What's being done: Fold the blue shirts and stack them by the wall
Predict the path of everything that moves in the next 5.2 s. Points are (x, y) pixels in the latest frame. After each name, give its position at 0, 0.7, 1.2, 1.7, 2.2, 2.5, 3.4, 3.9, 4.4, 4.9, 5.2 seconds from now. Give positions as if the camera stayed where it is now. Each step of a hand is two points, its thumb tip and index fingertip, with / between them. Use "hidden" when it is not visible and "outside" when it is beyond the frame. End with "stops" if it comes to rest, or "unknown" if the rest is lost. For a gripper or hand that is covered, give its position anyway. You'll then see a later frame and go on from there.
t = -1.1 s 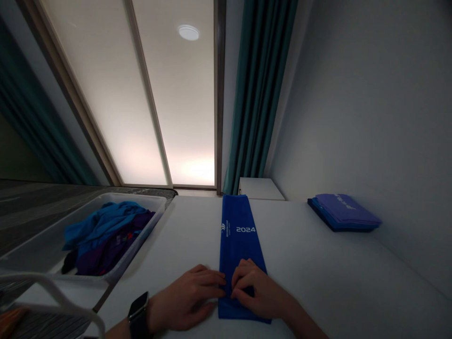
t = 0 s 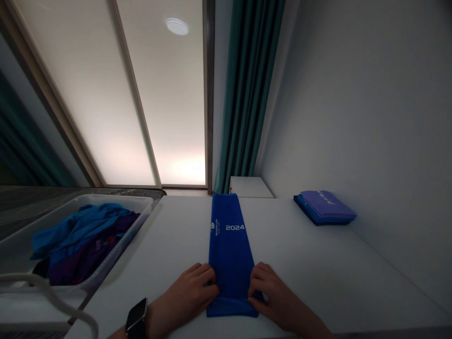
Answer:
left hand: (215, 293)/(215, 298) (216, 269)/(225, 247) (216, 274)/(224, 248) (216, 277)/(223, 248) (215, 252)/(219, 231) (214, 251)/(219, 231) (214, 216)/(219, 209) (217, 194)/(218, 198) stops
right hand: (252, 299)/(251, 303) (219, 273)/(223, 245) (217, 281)/(223, 250) (221, 286)/(225, 254) (221, 281)/(224, 251) (217, 246)/(216, 228) (215, 245)/(212, 231) (214, 244)/(212, 231) (214, 244)/(212, 231) (214, 244)/(212, 231) (212, 249)/(211, 231)

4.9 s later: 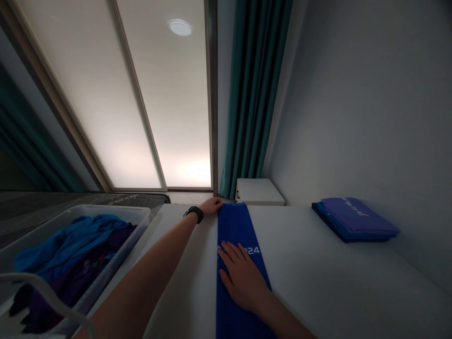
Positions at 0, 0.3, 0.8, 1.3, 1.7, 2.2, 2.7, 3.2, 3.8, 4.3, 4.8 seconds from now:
left hand: (224, 205)/(221, 208) (222, 204)/(222, 206) (221, 205)/(224, 205) (221, 228)/(227, 216) (222, 221)/(224, 211) (221, 235)/(224, 220) (220, 234)/(222, 219) (221, 237)/(223, 221) (222, 239)/(223, 223) (224, 216)/(225, 204) (215, 204)/(219, 204)

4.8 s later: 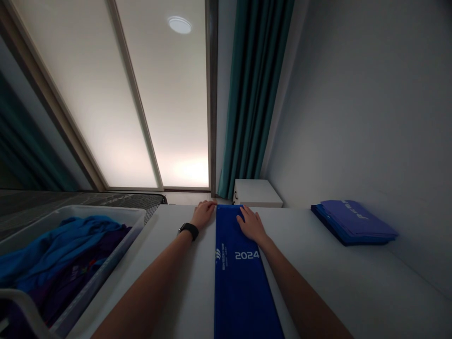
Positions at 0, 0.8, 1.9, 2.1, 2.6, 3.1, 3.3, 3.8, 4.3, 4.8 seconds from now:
left hand: (214, 205)/(218, 205) (220, 207)/(219, 210) (221, 215)/(223, 206) (222, 215)/(223, 204) (224, 243)/(226, 223) (221, 259)/(226, 235) (221, 260)/(227, 236) (221, 308)/(230, 266) outside/(235, 287) (226, 323)/(234, 275)
right hand: (238, 217)/(241, 208) (233, 213)/(234, 205) (235, 209)/(238, 202) (238, 211)/(240, 203) (236, 240)/(236, 222) (236, 263)/(236, 239) (238, 264)/(236, 239) (244, 291)/(236, 258) outside/(231, 326) (237, 332)/(229, 303)

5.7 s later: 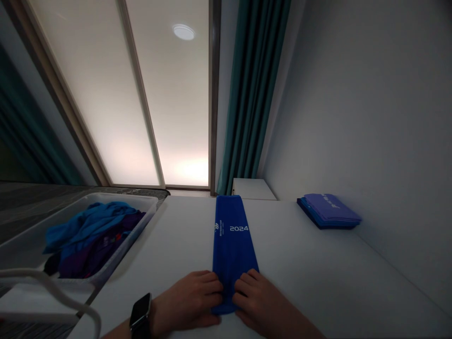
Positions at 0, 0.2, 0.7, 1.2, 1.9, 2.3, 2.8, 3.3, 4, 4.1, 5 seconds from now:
royal blue shirt with white 2024 print: (234, 244) (234, 243) (234, 240) (232, 250) (230, 244) (230, 257) (231, 250) stops
left hand: (221, 325)/(218, 312) (222, 320)/(226, 305) (225, 285)/(228, 286) (220, 305)/(224, 306) (221, 237)/(221, 237) (218, 254)/(219, 254) (218, 241)/(218, 237) (205, 232)/(207, 231) (213, 236)/(216, 239) (215, 238)/(216, 240) (214, 240)/(215, 242)
right hand: (236, 313)/(237, 307) (238, 298)/(237, 302) (234, 304)/(229, 280) (246, 307)/(238, 308) (235, 238)/(232, 239) (235, 253)/(232, 253) (236, 241)/(233, 243) (233, 241)/(233, 242) (231, 237)/(231, 240) (230, 238)/(231, 240) (235, 232)/(234, 234)

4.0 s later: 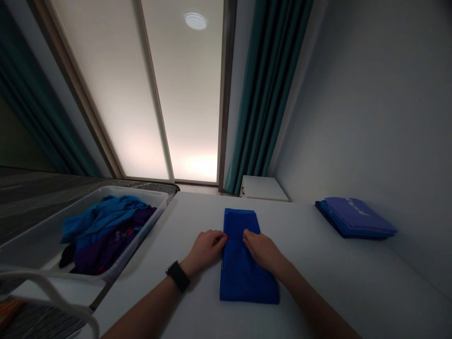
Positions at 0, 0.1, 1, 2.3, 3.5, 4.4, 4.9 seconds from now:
royal blue shirt with white 2024 print: (245, 252) (245, 252) (244, 251) (244, 251) (242, 231) stops
left hand: (226, 237)/(229, 241) (228, 240)/(229, 242) (226, 242)/(227, 244) (234, 266)/(241, 241) (221, 230)/(228, 224) (232, 242)/(239, 239) (246, 251)/(247, 233)
right hand: (245, 239)/(245, 243) (244, 240)/(244, 243) (249, 234)/(248, 237) (255, 238)/(248, 240) (224, 249)/(226, 232) (264, 232)/(260, 233) (246, 239)/(243, 226)

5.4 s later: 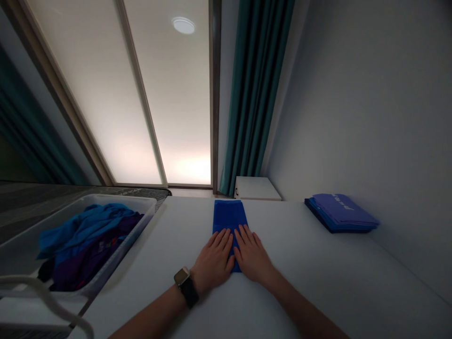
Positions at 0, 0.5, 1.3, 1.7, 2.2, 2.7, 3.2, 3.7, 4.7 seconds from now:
left hand: (235, 257)/(237, 236) (208, 240)/(213, 227) (222, 263)/(223, 231) (218, 249)/(222, 229) (214, 241)/(220, 228) (214, 242)/(220, 229) (229, 254)/(230, 234) (233, 261)/(229, 234) (221, 258)/(224, 232)

